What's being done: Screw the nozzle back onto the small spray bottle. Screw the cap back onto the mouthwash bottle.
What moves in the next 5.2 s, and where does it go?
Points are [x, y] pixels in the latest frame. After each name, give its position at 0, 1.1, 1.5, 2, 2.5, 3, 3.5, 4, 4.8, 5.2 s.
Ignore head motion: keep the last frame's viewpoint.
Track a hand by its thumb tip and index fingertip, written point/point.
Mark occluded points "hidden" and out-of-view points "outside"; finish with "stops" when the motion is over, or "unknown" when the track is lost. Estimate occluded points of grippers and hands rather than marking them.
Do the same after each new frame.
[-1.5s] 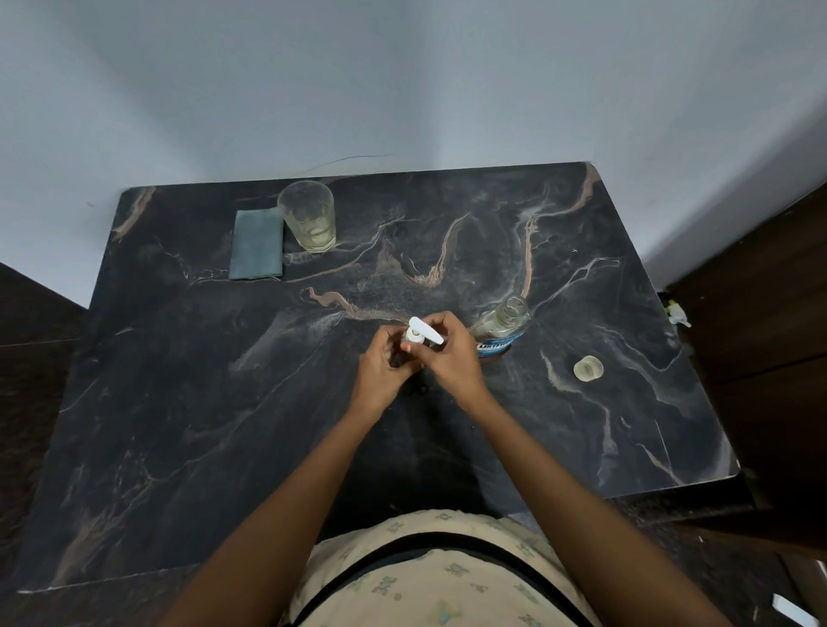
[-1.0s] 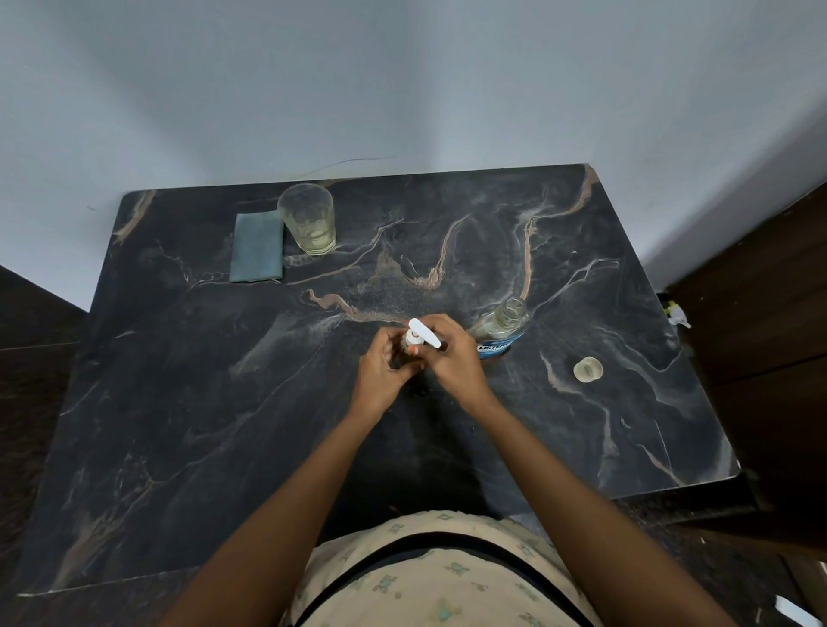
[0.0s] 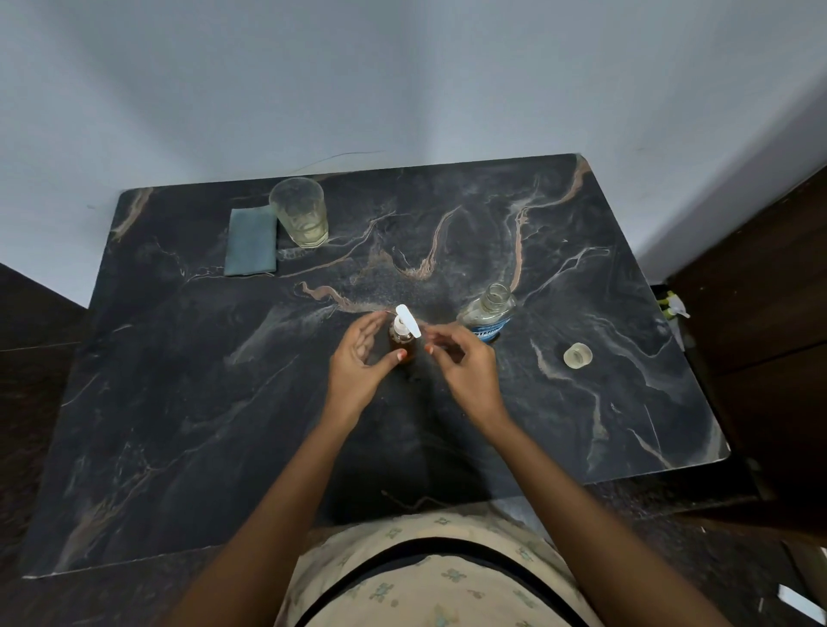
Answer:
translucent mouthwash cap: [578, 356] [579, 354] [569, 348] [531, 288] [504, 292] [500, 292] [499, 296] stops
left hand: [405, 358]/[385, 313] [505, 326]/[488, 289] [503, 324]/[487, 289] [502, 326]/[488, 290] [505, 323]/[487, 294] [503, 326]/[487, 297] [502, 325]/[485, 295] [500, 325]/[485, 295] [477, 306]/[456, 255] [338, 250]/[309, 212]
right hand: [429, 348]/[424, 328] [560, 371]/[577, 337] [558, 361]/[559, 335] [521, 305]/[518, 266] [508, 296]/[486, 282] [479, 296]/[502, 283] [495, 299]/[478, 277] [493, 301]/[478, 283] [475, 271]/[467, 249] [351, 217]/[346, 199]

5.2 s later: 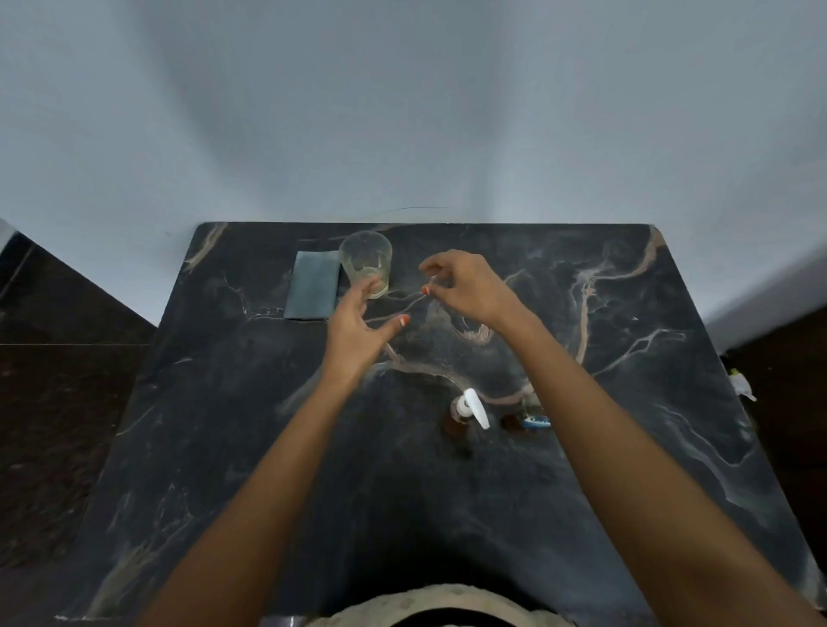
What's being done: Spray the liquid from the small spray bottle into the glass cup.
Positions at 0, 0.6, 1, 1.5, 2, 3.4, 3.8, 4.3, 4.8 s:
small amber spray bottle: [457, 418] [457, 418] [457, 418] [457, 418] [457, 418] [457, 418] [458, 415] [451, 431] [437, 434]
white spray nozzle: [473, 407] [473, 407] [473, 407] [473, 407] [473, 407] [473, 407] [471, 401] [454, 411] [417, 411]
clear glass cup: [367, 262] [367, 261] [367, 264] [367, 319] [367, 405] [376, 424] stops
left hand: [407, 319]/[382, 277] [367, 282]/[340, 247] [367, 289]/[347, 251] [363, 354]/[347, 294] [357, 449]/[347, 379] [379, 465]/[361, 394] stops
right hand: [425, 287]/[420, 267] [374, 286]/[386, 239] [367, 289]/[379, 243] [367, 350]/[382, 287] [357, 442]/[381, 378] [468, 450]/[480, 416] [452, 435]/[451, 383] [430, 429]/[438, 404] [429, 437]/[421, 375]

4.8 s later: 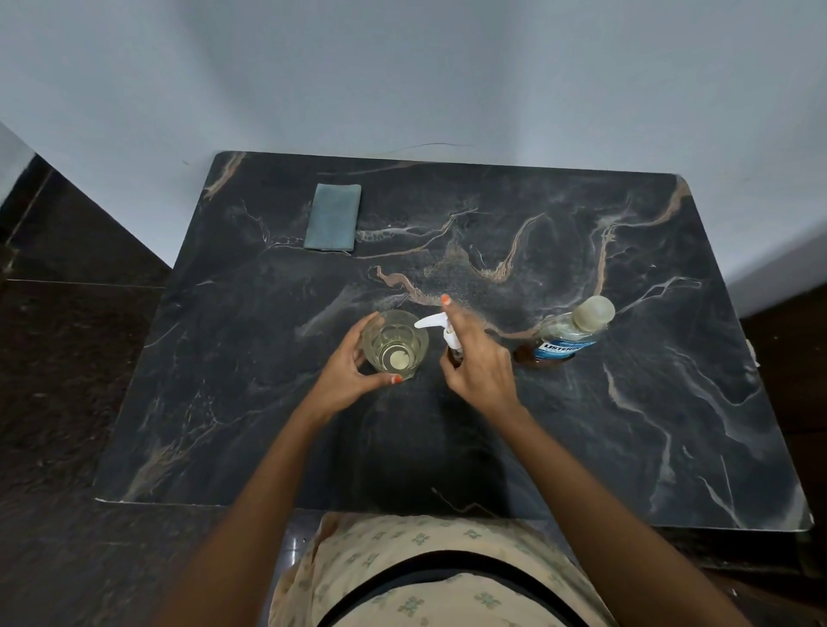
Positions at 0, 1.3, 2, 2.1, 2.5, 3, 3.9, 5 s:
white spray nozzle: [439, 324] [428, 334] [429, 340] [430, 342] [429, 337] [428, 333] [430, 334] [468, 311]
right hand: [446, 357]/[444, 293] [437, 360]/[427, 317] [439, 362]/[429, 325] [440, 363]/[432, 331] [442, 359]/[432, 322] [438, 355]/[430, 317] [437, 357]/[429, 318] [442, 331]/[457, 315]

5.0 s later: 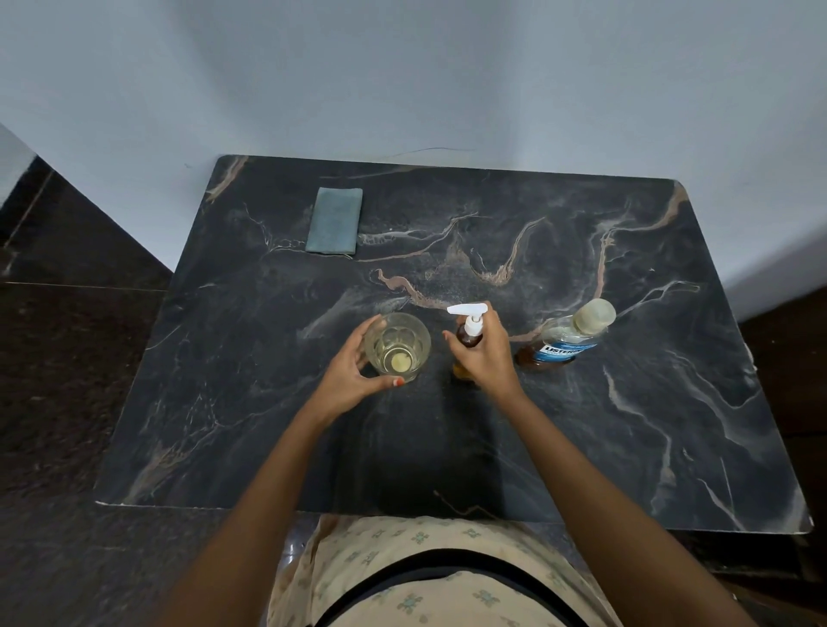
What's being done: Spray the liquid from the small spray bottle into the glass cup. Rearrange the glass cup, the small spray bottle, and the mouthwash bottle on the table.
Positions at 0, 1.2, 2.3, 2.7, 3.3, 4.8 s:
small amber spray bottle: [465, 350] [479, 359] [466, 223] [467, 207] stops
white spray nozzle: [470, 314] [483, 340] [473, 193] [474, 175] stops
clear glass cup: [397, 346] [397, 347] [399, 212] [395, 199] stops
left hand: [402, 386]/[384, 322] [431, 376]/[368, 327] [425, 234]/[379, 204] [421, 218]/[374, 192] [421, 225]/[376, 192] [541, 362]/[532, 320]
right hand: [444, 334]/[459, 317] [451, 368]/[480, 337] [453, 233]/[474, 206] [454, 215]/[475, 189] [459, 224]/[467, 208] [567, 369]/[594, 343]

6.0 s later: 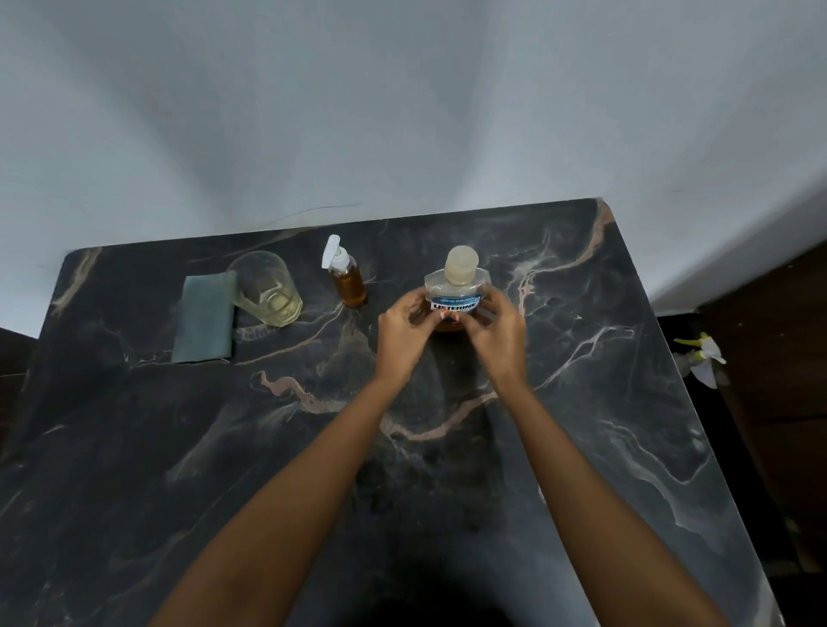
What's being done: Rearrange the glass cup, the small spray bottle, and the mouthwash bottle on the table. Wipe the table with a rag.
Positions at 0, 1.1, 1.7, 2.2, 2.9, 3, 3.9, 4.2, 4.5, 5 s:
Listerine mouthwash bottle: [455, 296] [451, 263] stops
translucent mouthwash cap: [461, 264] [457, 227] stops
folded grey-blue rag: [205, 317] [205, 317] [205, 317] [205, 317] [208, 310] [210, 310] [223, 403] [270, 457] [353, 520] [412, 560]
left hand: [442, 313]/[433, 288] [433, 289]/[417, 257] [366, 374]/[352, 337] [223, 369]/[203, 334] [188, 322]/[170, 297] [187, 319]/[171, 295] [199, 397]/[198, 384] [245, 448]/[239, 437] [329, 520]/[319, 504] [368, 563]/[372, 548]
right hand: [455, 313]/[474, 285] [462, 292]/[478, 261] [388, 384]/[398, 347] [254, 376]/[259, 337] [212, 313]/[215, 287] [214, 313]/[216, 287] [221, 391]/[226, 366] [277, 440]/[278, 418] [369, 495]/[358, 481] [416, 555]/[424, 526]

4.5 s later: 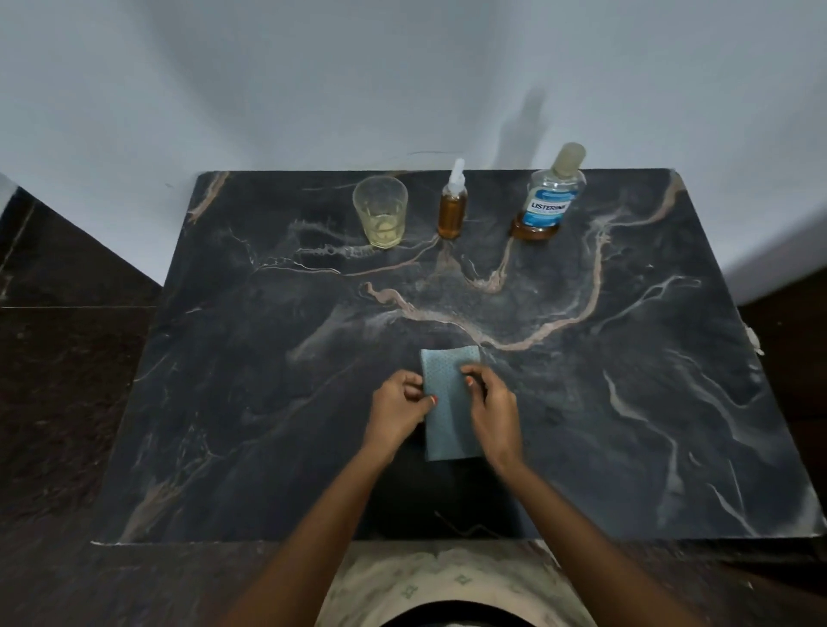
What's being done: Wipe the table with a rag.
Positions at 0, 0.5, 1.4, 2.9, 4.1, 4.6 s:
folded grey-blue rag: [452, 402] [496, 446] [548, 428] [598, 437] [602, 422] [466, 398]
left hand: [433, 398]/[425, 384] [463, 438]/[466, 428] [394, 412]/[384, 377] stops
right hand: [471, 378]/[461, 367] [503, 438]/[509, 418] [518, 434]/[562, 405] [580, 442]/[603, 416] [581, 421]/[603, 395] [450, 410]/[462, 375]

